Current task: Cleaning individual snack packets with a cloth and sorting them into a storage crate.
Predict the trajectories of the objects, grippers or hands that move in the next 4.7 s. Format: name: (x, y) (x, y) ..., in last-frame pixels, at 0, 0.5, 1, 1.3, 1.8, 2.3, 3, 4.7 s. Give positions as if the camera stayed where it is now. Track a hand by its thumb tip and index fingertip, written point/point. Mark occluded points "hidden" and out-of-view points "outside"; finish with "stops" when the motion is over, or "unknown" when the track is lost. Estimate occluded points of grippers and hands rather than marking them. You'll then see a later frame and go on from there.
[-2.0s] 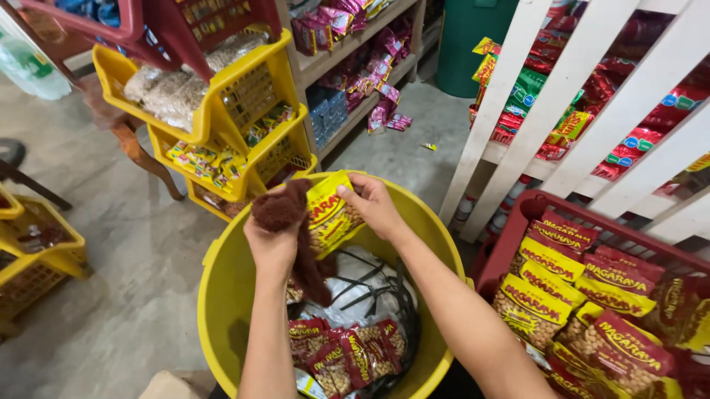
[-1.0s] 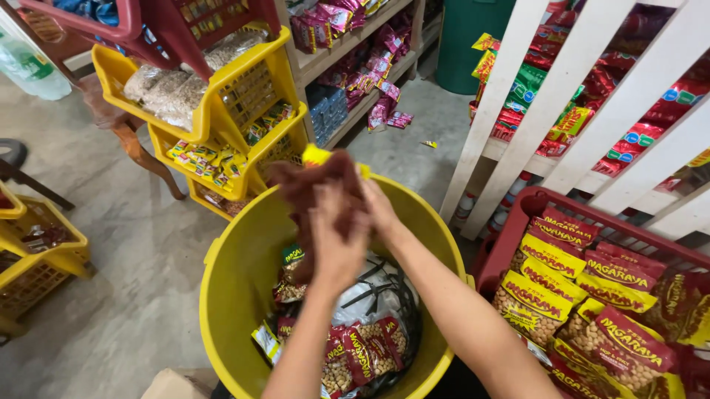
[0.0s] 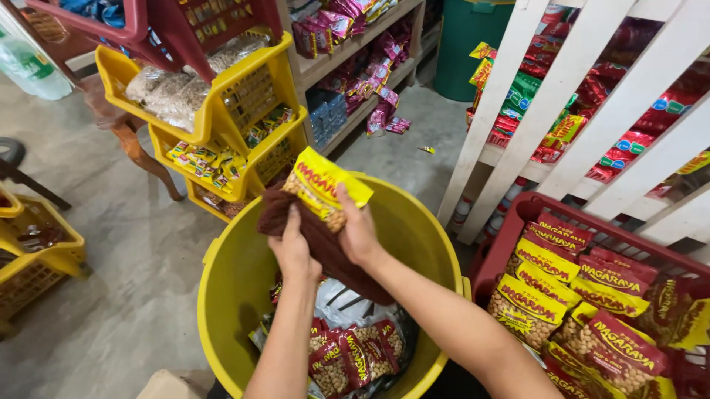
brown cloth: (316, 238) (295, 249) (272, 240) (274, 205) (263, 221) (373, 209) (342, 257) (281, 192)
yellow Nagaraya snack packet: (324, 188) (291, 203) (304, 196) (315, 221) (323, 201) (358, 157) (337, 175) (669, 291)
left hand: (296, 207)/(291, 198) (245, 205)/(252, 199) (208, 222)/(229, 210) (275, 197)/(277, 186) (238, 197)/(243, 189) (377, 241)/(381, 199) (329, 215)/(324, 207) (219, 176)/(244, 158)
right hand: (341, 185)/(325, 177) (314, 205)/(297, 198) (332, 191)/(316, 184) (310, 216)/(305, 210) (347, 181)/(323, 183) (398, 157)/(363, 154) (354, 173)/(340, 169) (622, 315)/(661, 291)

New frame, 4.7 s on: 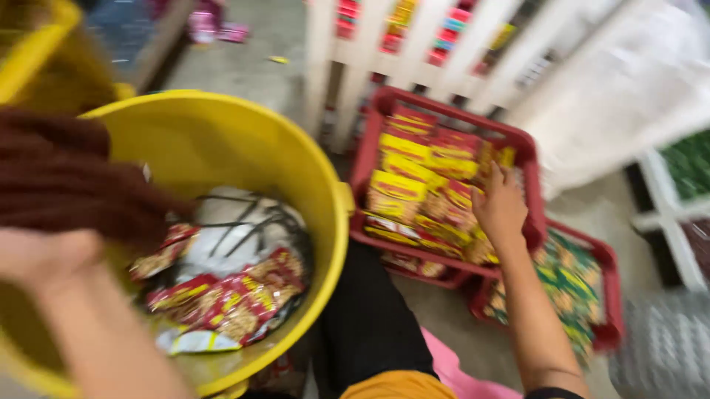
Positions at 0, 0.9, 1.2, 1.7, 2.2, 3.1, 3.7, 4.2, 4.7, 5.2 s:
brown cloth: (72, 177) outside outside (111, 207) (78, 229) (109, 220) (83, 217) (140, 181) (86, 197) (94, 213)
green Nagaraya snack packet: hidden (144, 243) (138, 197) (52, 148) (55, 177) (39, 150) (78, 127) (106, 149) (130, 167) (107, 177)
left hand: outside outside outside (67, 168)/(42, 154) outside (39, 188)/(55, 182) outside (124, 184)/(95, 149) (45, 174)/(46, 165) (63, 178)/(54, 173)
right hand: (470, 192)/(492, 163) (144, 210)/(140, 219) (140, 191)/(143, 188) (105, 117)/(110, 116) (98, 142)/(87, 152) (122, 148)/(106, 145) (159, 104)/(146, 104) (153, 163)/(127, 154) (160, 108)/(150, 122) (118, 144)/(109, 168)

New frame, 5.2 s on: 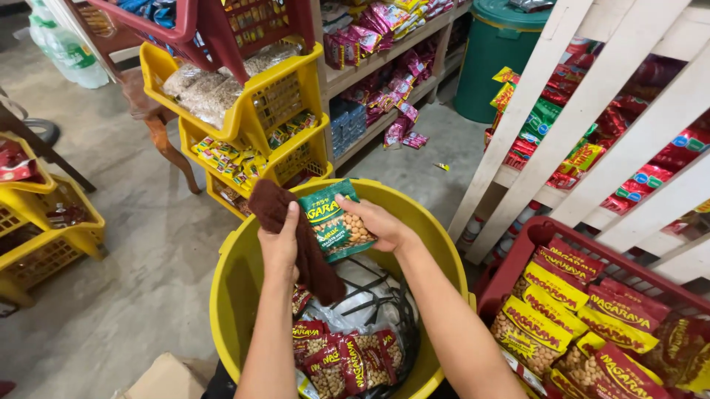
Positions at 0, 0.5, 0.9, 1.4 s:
brown cloth: (297, 235) (285, 206) (327, 226) (329, 219)
green Nagaraya snack packet: (337, 221) (313, 203) (337, 180) (335, 179)
left hand: (296, 207)/(290, 201) (293, 208)/(311, 200) (328, 210)/(344, 200) (340, 215)/(342, 200)
right hand: (339, 197)/(323, 210) (320, 212)/(314, 206) (335, 199)/(340, 169) (352, 188)/(323, 194)

